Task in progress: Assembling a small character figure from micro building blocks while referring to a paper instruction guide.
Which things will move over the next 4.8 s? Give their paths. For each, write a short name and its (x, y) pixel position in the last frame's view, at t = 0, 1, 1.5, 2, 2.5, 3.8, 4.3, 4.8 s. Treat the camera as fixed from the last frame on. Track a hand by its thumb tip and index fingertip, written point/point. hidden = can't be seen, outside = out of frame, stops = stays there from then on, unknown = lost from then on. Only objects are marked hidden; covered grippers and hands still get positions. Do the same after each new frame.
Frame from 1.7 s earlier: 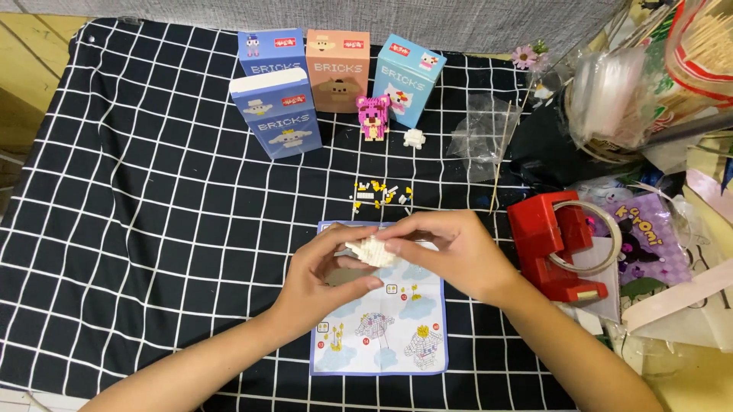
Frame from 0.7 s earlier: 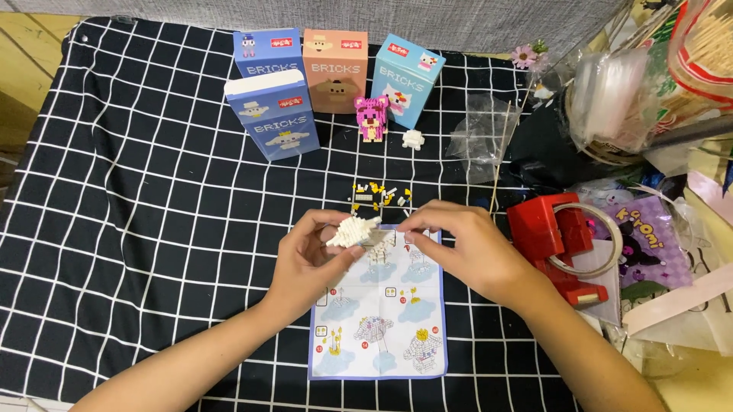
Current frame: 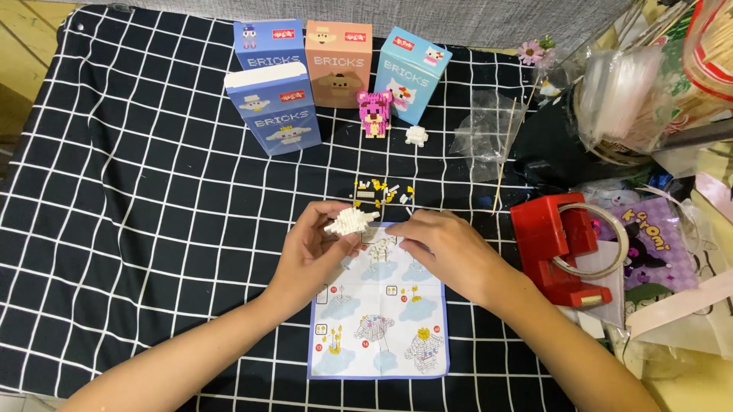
white micro-block figure head: (350, 222) (354, 227) (356, 228) (357, 230) (358, 231) (368, 249) (371, 253) (370, 255)
left hand: (356, 237)/(351, 209) (361, 244)/(354, 213) (362, 246)/(357, 215) (364, 248)/(359, 217) (365, 247)/(358, 218) (376, 264)/(377, 236) (375, 268)/(382, 241) (377, 270)/(382, 240)
right hand: (402, 242)/(390, 235) (390, 254)/(390, 255) (408, 235)/(397, 234) (410, 240)/(395, 236) (405, 246)/(392, 245) (391, 249)/(378, 244) (396, 252)/(385, 248) (393, 259)/(389, 254)

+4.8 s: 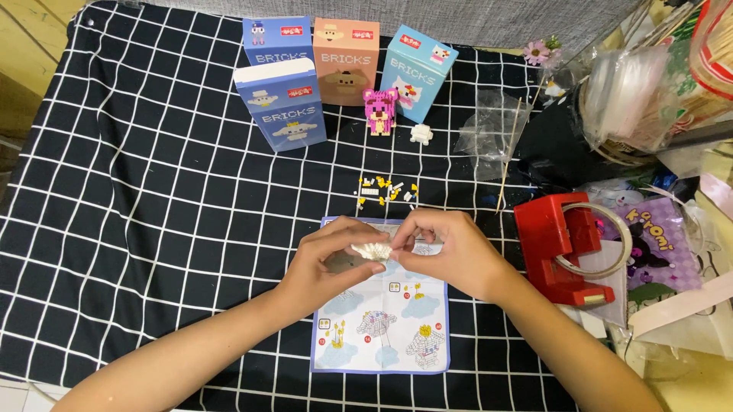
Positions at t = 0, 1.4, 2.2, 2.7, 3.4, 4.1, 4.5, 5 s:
white micro-block figure head: (374, 251) (362, 255) (365, 261) (366, 262) (368, 258) (366, 256) (368, 266) (368, 266)
left hand: (381, 266)/(386, 235) (375, 268)/(377, 236) (377, 270)/(381, 242) (380, 278)/(377, 243) (380, 268)/(382, 239) (380, 275)/(379, 232) (380, 281)/(374, 252) (383, 285)/(376, 254)
right hand: (397, 255)/(393, 250) (384, 267)/(376, 266) (389, 267)/(380, 267) (384, 268)/(386, 264) (386, 261)/(388, 269) (393, 250)/(380, 252) (393, 261)/(387, 264) (391, 265)/(394, 263)

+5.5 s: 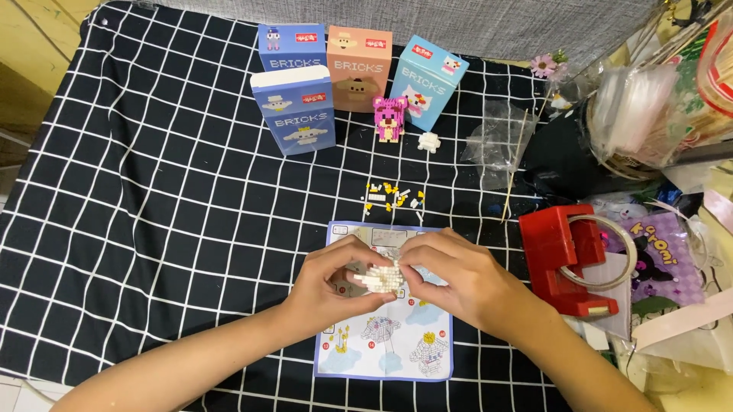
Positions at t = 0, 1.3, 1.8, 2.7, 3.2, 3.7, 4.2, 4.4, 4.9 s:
white micro-block figure head: (380, 279) (377, 275) (373, 277) (375, 260) (372, 270) (372, 276) (374, 277) (374, 276) (384, 258)
left hand: (394, 299)/(389, 266) (386, 287)/(388, 258) (386, 292)/(381, 257) (380, 272)/(385, 248) (376, 281)/(381, 254) (384, 293)/(382, 263) (387, 294)/(385, 269) (387, 291)/(386, 268) (376, 263)/(381, 248)
right hand: (403, 279)/(405, 273) (398, 291)/(401, 272) (388, 290)/(390, 263) (397, 272)/(387, 248) (388, 284)/(386, 257) (386, 288)/(386, 262) (387, 287)/(391, 269) (387, 286)/(391, 270) (392, 274)/(385, 243)

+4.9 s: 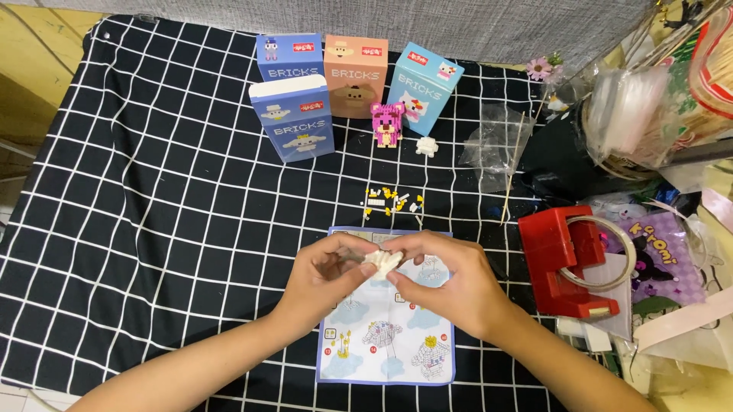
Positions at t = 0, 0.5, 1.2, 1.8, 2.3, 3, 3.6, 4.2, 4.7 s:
white micro-block figure head: (383, 262) (385, 265) (385, 269) (395, 249) (390, 258) (366, 231) (360, 225) stops
left hand: (375, 267)/(379, 252) (386, 275)/(388, 254) (378, 269)/(387, 253) (390, 290)/(391, 237) (382, 274)/(391, 241) (363, 244)/(353, 220) (364, 243)/(361, 213) (354, 226)/(361, 208) (353, 223)/(363, 207)
right hand: (391, 278)/(383, 248) (397, 272)/(381, 244) (398, 277)/(382, 246) (415, 255)/(402, 225) (410, 257)/(396, 224) (449, 251)/(434, 250) (463, 329)/(438, 288) (425, 261)/(415, 254) (412, 258)/(405, 257)

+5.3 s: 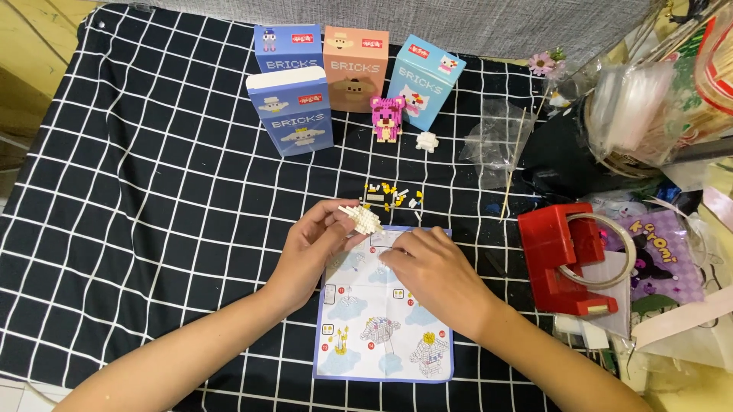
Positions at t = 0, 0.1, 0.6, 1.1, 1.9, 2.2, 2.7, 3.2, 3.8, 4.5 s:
white micro-block figure head: (363, 219) (364, 220) (369, 221) (375, 232) (374, 234) (375, 234) (373, 238) (368, 242) (367, 245) (365, 249)
left hand: (352, 221)/(361, 204) (353, 222)/(361, 204) (359, 233)/(359, 214) (374, 251)/(364, 228) (368, 249)/(357, 229) (368, 249)/(358, 230) (378, 264)/(359, 231) (377, 261)/(358, 233) (371, 263)/(365, 230) (371, 264)/(367, 232)
right hand: (391, 262)/(389, 265) (390, 260)/(389, 263) (388, 264)/(388, 264) (391, 247)/(388, 243) (397, 249)/(389, 244) (397, 247)/(388, 245) (392, 249)/(388, 256) (388, 257)/(382, 261) (382, 259)/(383, 266) (380, 270)/(375, 239)

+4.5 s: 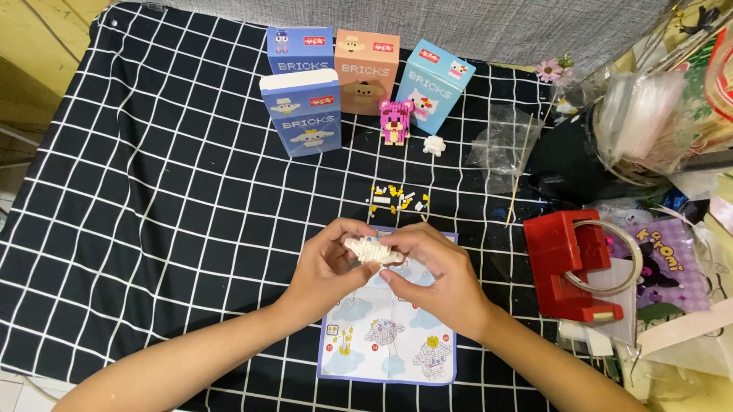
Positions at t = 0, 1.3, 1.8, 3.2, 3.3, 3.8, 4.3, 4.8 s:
white micro-block figure head: (372, 251) (384, 243) (384, 248) (368, 232) (368, 233) (366, 227) stops
left hand: (378, 266)/(374, 235) (386, 263)/(384, 226) (389, 268)/(386, 230) (364, 246)/(372, 202) (366, 245)/(372, 201) (362, 238)/(369, 200) (359, 240)/(369, 205) (363, 238)/(376, 220)
right hand: (386, 272)/(382, 241) (395, 252)/(385, 227) (391, 262)/(386, 232) (453, 260)/(435, 253) (447, 258)/(429, 254) (446, 246)/(432, 246) (448, 251)/(435, 247) (450, 251)/(435, 243)

